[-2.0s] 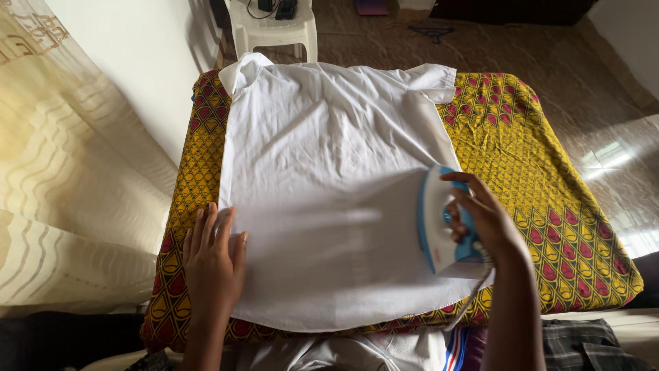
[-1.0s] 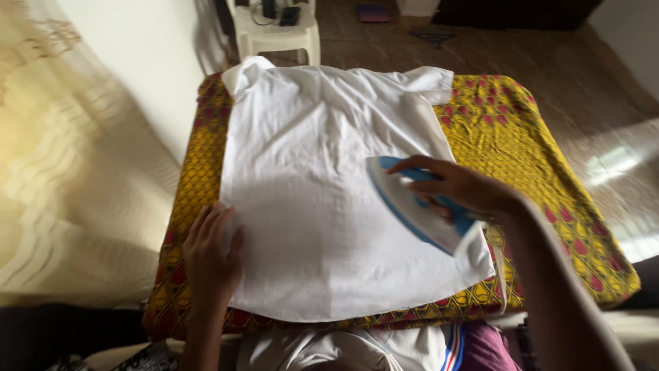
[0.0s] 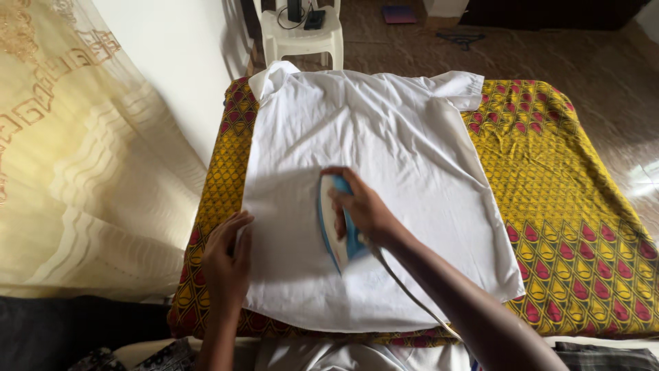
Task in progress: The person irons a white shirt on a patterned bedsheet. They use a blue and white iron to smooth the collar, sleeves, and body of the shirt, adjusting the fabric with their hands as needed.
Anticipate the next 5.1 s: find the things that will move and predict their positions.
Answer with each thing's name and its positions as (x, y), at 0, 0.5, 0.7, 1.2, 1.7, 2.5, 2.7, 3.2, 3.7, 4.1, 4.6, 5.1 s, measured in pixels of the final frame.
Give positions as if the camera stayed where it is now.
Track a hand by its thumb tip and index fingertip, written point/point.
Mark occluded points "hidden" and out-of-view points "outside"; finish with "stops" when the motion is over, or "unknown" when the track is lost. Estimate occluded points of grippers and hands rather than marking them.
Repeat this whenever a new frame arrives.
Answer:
blue and white iron: (344, 221) (321, 173) (285, 216) (321, 175) (284, 170) (324, 187) (302, 228) (265, 266) (415, 238) (494, 261) (452, 272) (418, 184)
left hand: (248, 228)/(249, 217) (222, 231)/(236, 225) (212, 237)/(230, 230) (186, 244)/(213, 255) (189, 244)/(216, 260) (186, 242)/(215, 259) (182, 244)/(209, 255) (172, 256)/(189, 241) (289, 240)/(288, 220) (349, 254)/(349, 234) (374, 275)/(348, 226) (379, 277)/(350, 225)
right hand: (331, 190)/(322, 174) (312, 144)/(308, 132) (267, 185)/(260, 171) (319, 153)/(315, 134) (278, 144)/(272, 130) (322, 163)/(315, 146) (304, 205)/(295, 182) (239, 247)/(217, 224) (396, 226)/(380, 198) (483, 243)/(475, 219) (440, 260)/(425, 235) (406, 161)/(396, 147)

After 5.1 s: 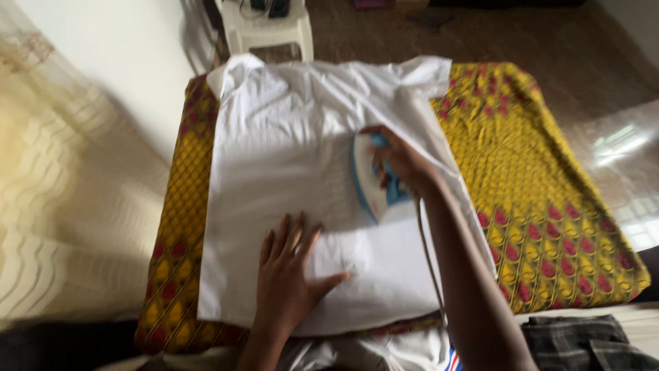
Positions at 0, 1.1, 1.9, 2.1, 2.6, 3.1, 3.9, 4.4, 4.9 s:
blue and white iron: (381, 175) (431, 266) (517, 284) (544, 263) (546, 230) stops
white short-sleeved shirt: (332, 190) (332, 190) (332, 190) (332, 190) (332, 190) (331, 190) (329, 217) (330, 206) (341, 225)
left hand: (348, 273)/(316, 222) (345, 278)/(312, 225) (327, 265)/(303, 235) (266, 249)/(256, 243) (216, 252)/(195, 241) (209, 254)/(192, 240) (197, 327)/(171, 306) (199, 319)/(192, 329) (210, 297)/(190, 291)
right hand: (370, 152)/(360, 137) (428, 246)/(418, 222) (516, 266)/(529, 236) (544, 242)/(562, 216) (564, 208)/(573, 193) (475, 247)/(490, 232) (520, 313)/(538, 299) (496, 306)/(508, 296) (507, 282)/(513, 274)

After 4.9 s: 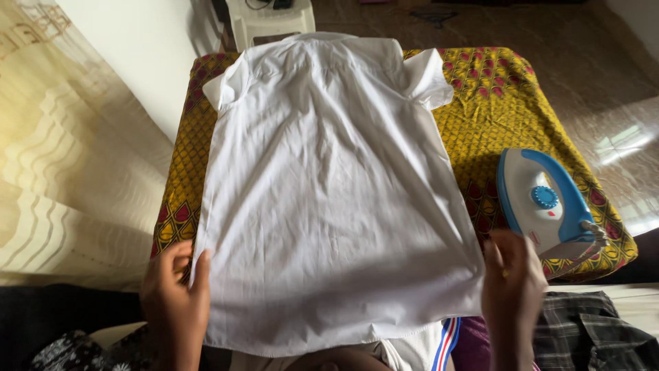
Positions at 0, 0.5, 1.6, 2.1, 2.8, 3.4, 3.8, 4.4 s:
blue and white iron: (543, 203) (543, 203) (543, 203) (543, 203) (543, 203) (543, 203) (532, 204) (417, 248)
white short-sleeved shirt: (333, 188) (330, 173) (330, 156) (333, 156) (341, 150) (352, 157) (352, 169) (346, 178)
left hand: (207, 255)/(188, 248) (222, 159)/(203, 168) (174, 57)/(164, 53) (299, 62)/(296, 55) (430, 80)/(424, 76) (428, 147)/(434, 118) (365, 193)/(365, 158) (260, 193)/(244, 159)
right hand: (492, 245)/(499, 238) (453, 176)/(464, 169) (449, 171)/(456, 168) (446, 177)/(457, 171) (480, 237)/(484, 231) (530, 223)/(531, 216) (533, 187)/(559, 153) (424, 230)/(413, 191)

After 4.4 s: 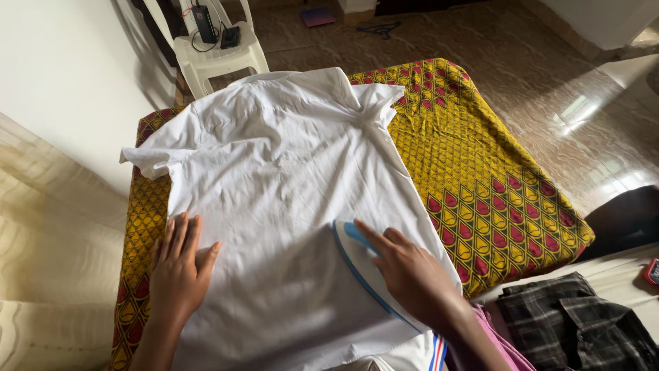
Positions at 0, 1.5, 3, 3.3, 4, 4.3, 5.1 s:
blue and white iron: (382, 274) (378, 212) (314, 218) (306, 199) (290, 212) (265, 236) (238, 208)
white short-sleeved shirt: (297, 218) (286, 206) (286, 203) (289, 203) (287, 204) (288, 201) (286, 207)
left hand: (217, 247)/(196, 215) (181, 151)/(174, 160) (181, 152)/(173, 158) (180, 151)/(172, 159) (181, 153)/(173, 161) (183, 154)/(175, 161) (179, 159)/(174, 164)
right hand: (382, 257)/(365, 219) (360, 188)/(356, 163) (297, 197)/(297, 167) (287, 176)/(287, 149) (266, 189)/(270, 161) (237, 216)/(239, 185) (205, 188)/(202, 162)

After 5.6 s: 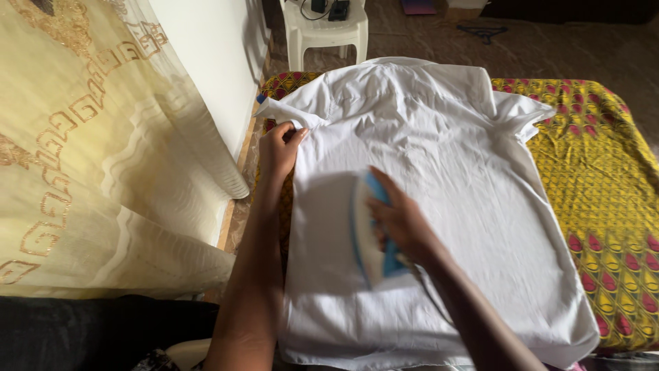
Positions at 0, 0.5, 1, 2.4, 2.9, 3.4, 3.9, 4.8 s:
blue and white iron: (378, 229) (352, 232) (324, 210) (390, 186) (333, 197) (332, 303) (429, 242) (466, 272)
white short-sleeved shirt: (420, 208) (422, 208) (421, 207) (418, 205) (426, 203) (404, 212) (411, 197) (411, 197)
left hand: (305, 129)/(297, 133) (304, 127)/(299, 132) (281, 119)/(283, 126) (301, 133)/(292, 133) (285, 123)/(285, 128) (288, 141)/(279, 135) (349, 145)/(351, 137) (355, 157)/(353, 136)
right hand: (367, 203)/(368, 171) (341, 204)/(344, 174) (311, 186)/(309, 154) (380, 152)/(385, 137) (312, 162)/(318, 145) (306, 294)/(291, 253) (415, 217)/(410, 188) (446, 252)/(433, 215)

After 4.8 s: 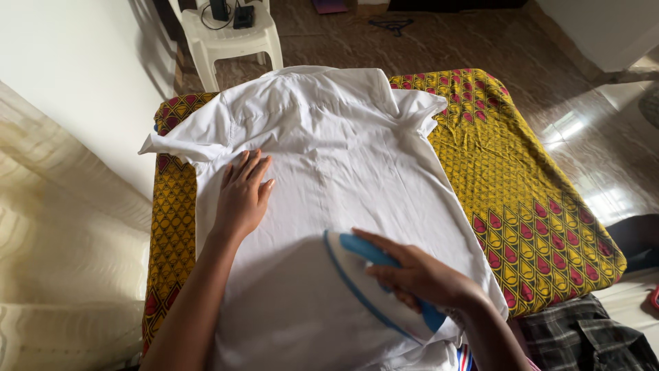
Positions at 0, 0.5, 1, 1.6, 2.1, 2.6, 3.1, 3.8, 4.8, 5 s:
blue and white iron: (389, 288) (386, 181) (438, 202) (419, 243) (398, 164) (396, 254) (376, 198) (370, 248) (285, 226) (284, 203)
left hand: (272, 181)/(266, 158) (269, 183)/(264, 159) (271, 182)/(266, 158) (271, 183)/(266, 160) (271, 182)/(267, 158) (273, 179)/(268, 157) (273, 180)/(269, 157) (272, 179)/(267, 156) (162, 147)/(163, 140) (134, 152)/(136, 148)
right hand: (367, 272)/(353, 232) (378, 155)/(381, 135) (432, 175)/(434, 157) (417, 220)/(418, 195) (383, 145)/(399, 131) (371, 250)/(389, 223) (357, 196)/(376, 170) (365, 236)/(366, 189) (271, 202)/(275, 169) (263, 176)/(266, 147)

